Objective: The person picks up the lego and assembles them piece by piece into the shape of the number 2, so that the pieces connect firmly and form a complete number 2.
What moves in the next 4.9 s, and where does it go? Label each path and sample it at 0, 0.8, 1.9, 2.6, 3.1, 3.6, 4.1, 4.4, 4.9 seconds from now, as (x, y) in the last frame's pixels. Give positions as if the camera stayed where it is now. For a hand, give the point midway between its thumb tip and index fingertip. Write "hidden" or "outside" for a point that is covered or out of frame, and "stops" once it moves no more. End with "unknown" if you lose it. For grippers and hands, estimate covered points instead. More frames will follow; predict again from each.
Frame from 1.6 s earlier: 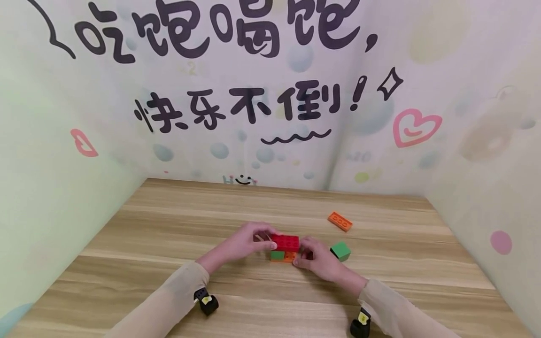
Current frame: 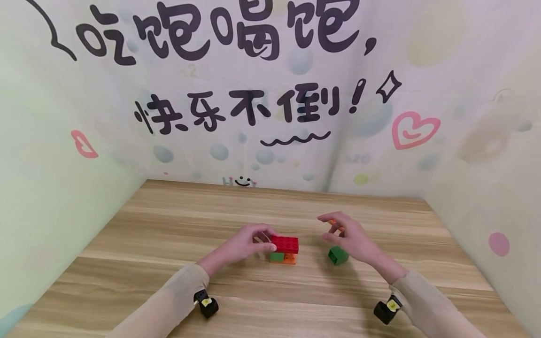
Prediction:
green square lego brick: (338, 255) (338, 255) (338, 255) (338, 254) (339, 246) (339, 241) (335, 233) (331, 229) (322, 224)
right hand: (319, 228) (331, 237) (338, 251) (339, 253) (340, 247) (338, 239) (332, 231) (329, 226) (323, 222)

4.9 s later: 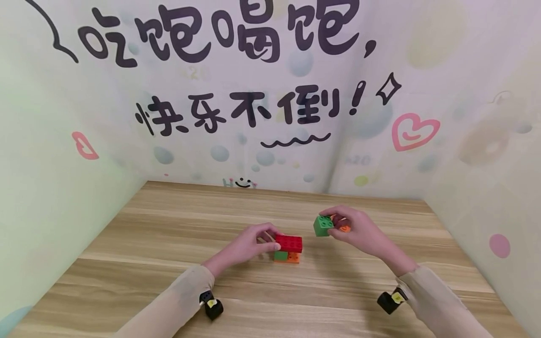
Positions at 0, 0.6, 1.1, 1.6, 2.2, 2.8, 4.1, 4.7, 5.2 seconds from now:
green square lego brick: (323, 225) (315, 221) (308, 221) (303, 223) (301, 225) (300, 227) (298, 234) stops
right hand: (323, 224) (314, 218) (307, 219) (302, 221) (300, 223) (298, 225) (295, 233) stops

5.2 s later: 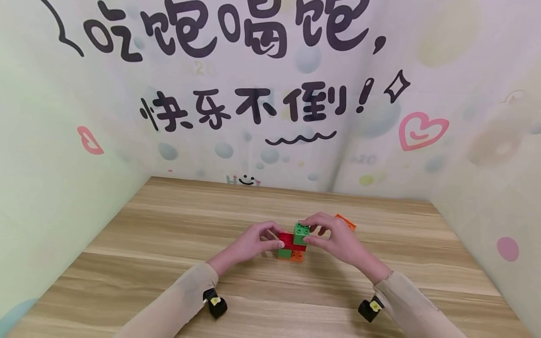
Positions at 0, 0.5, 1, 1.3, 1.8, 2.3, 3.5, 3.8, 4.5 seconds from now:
right hand: (300, 234) (299, 233) (299, 234) (299, 233) (299, 235) (299, 235) (300, 234) (300, 234) (312, 217)

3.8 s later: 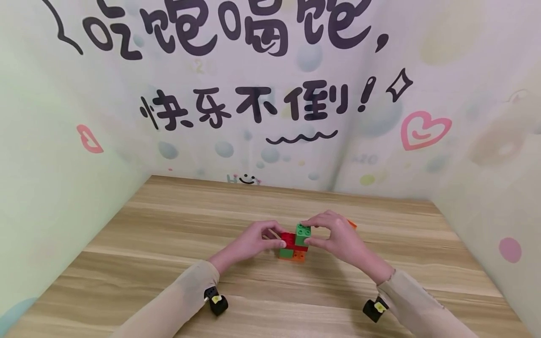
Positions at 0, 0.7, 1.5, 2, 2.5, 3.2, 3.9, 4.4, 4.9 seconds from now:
right hand: (301, 234) (313, 217) (331, 205) (338, 206) (342, 210) (341, 220) stops

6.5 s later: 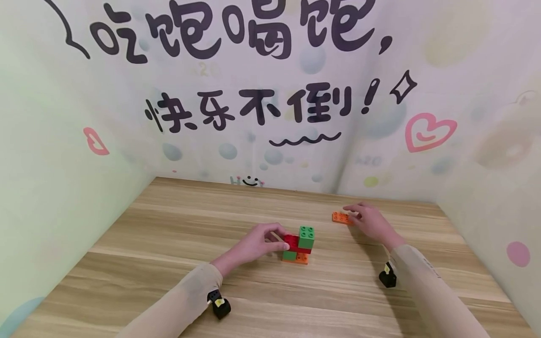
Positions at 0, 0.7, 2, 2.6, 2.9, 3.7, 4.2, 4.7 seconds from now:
flat orange lego plate: (342, 218) (343, 218) (341, 216) (337, 210) (332, 209) (321, 210) (313, 213) (307, 218)
right hand: (345, 213) (343, 219) (343, 218) (339, 211) (334, 210) (323, 211) (314, 215) (310, 219)

